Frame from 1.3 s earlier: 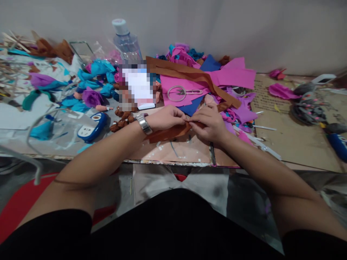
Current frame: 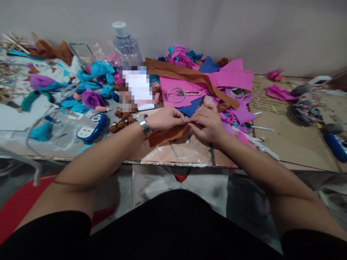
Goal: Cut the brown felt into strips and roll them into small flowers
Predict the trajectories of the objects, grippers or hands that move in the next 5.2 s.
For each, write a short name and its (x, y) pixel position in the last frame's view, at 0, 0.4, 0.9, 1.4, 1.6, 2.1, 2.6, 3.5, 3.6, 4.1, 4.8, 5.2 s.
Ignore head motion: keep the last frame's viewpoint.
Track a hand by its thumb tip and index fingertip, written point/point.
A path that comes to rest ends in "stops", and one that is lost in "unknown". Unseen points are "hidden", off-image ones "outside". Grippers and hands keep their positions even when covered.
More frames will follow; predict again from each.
brown felt strip: (178, 133) (178, 133) (183, 130) (186, 127) stops
left hand: (189, 123)/(184, 127) (190, 122)/(182, 127) (189, 122)/(183, 126) (188, 119)/(186, 121) (189, 120)/(186, 122) (189, 120)/(187, 122) (190, 121)/(189, 123) (189, 124)/(186, 125) stops
right hand: (189, 124)/(187, 123) (189, 123)/(188, 122) (189, 122)/(189, 122) (191, 120)/(191, 121) (191, 120)/(192, 121) (191, 120)/(192, 121) (193, 120)/(194, 122) (192, 121)/(192, 122) stops

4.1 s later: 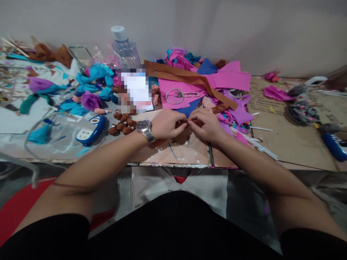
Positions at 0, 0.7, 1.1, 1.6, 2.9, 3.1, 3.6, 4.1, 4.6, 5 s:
brown felt strip: (186, 126) (186, 126) (186, 127) (186, 127) (187, 121) (187, 120) (186, 120) (186, 117) (188, 117) (186, 107)
left hand: (187, 125)/(183, 127) (185, 123)/(185, 125) (186, 124)/(185, 127) (186, 125)/(183, 129) (174, 116)/(179, 114) (173, 115)/(177, 114) (175, 115)/(179, 115) (173, 110)/(176, 111) (179, 110)/(179, 111) (169, 95)/(171, 97)
right hand: (189, 122)/(189, 123) (189, 123)/(190, 123) (189, 122)/(189, 123) (188, 122)/(189, 123) (195, 115)/(194, 116) (197, 113)/(195, 113) (196, 115)/(195, 116) (198, 114)/(197, 115) (198, 114)/(197, 114) (203, 107)/(203, 109)

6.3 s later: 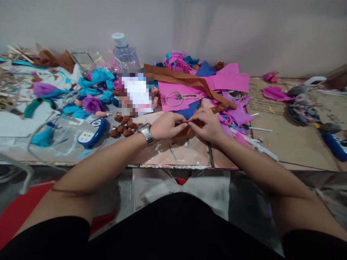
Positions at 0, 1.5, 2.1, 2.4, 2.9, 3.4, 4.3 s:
brown felt strip: (185, 129) (177, 136) (178, 135) (179, 134) (177, 135) stops
left hand: (188, 125)/(186, 129) (187, 129)/(185, 131) (181, 131)/(183, 134) (173, 134)/(181, 136) (176, 134)/(184, 137) (189, 128)/(180, 134) (189, 126)/(182, 132)

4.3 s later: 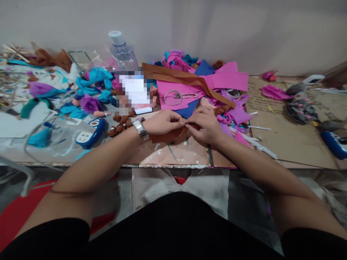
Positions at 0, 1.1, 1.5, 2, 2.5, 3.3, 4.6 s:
brown felt strip: (176, 135) (176, 134) (177, 133) (182, 128) (185, 128) (186, 126) (189, 112)
left hand: (188, 125)/(181, 131) (187, 124)/(182, 129) (186, 124)/(182, 128) (185, 123)/(183, 124) (186, 124)/(184, 125) (184, 123)/(183, 126) (176, 113)/(173, 117)
right hand: (186, 125)/(185, 124) (186, 125)/(185, 124) (186, 124)/(186, 124) (187, 124)/(187, 124) (188, 122)/(188, 124) (189, 121)/(189, 123) (207, 107)/(201, 101)

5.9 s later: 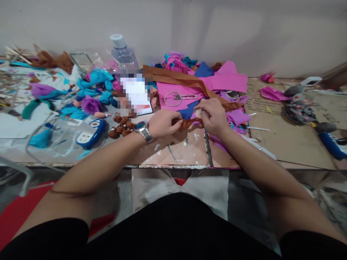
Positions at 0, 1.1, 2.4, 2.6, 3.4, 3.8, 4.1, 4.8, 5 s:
brown felt strip: (189, 123) (184, 128) (184, 116) (182, 113) (184, 129) (182, 130) (182, 131) (178, 135) (178, 135)
left hand: (181, 122)/(180, 124) (181, 125)/(182, 128) (174, 107)/(174, 109) (168, 102)/(172, 102) (185, 126)/(182, 130) stops
right hand: (201, 112)/(194, 111) (189, 125)/(189, 126) (198, 115)/(198, 118) (199, 115)/(198, 116) (187, 126)/(187, 127) (187, 126)/(186, 126) stops

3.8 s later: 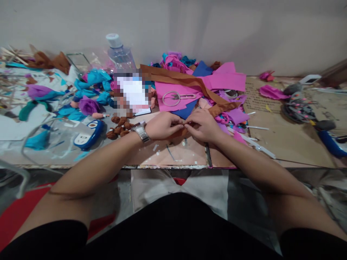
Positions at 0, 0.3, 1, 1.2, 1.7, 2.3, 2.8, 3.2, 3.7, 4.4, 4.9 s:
brown felt strip: (181, 130) (181, 131) (177, 135) (176, 135) (175, 136) (175, 135) (175, 135) (181, 131) (183, 128) stops

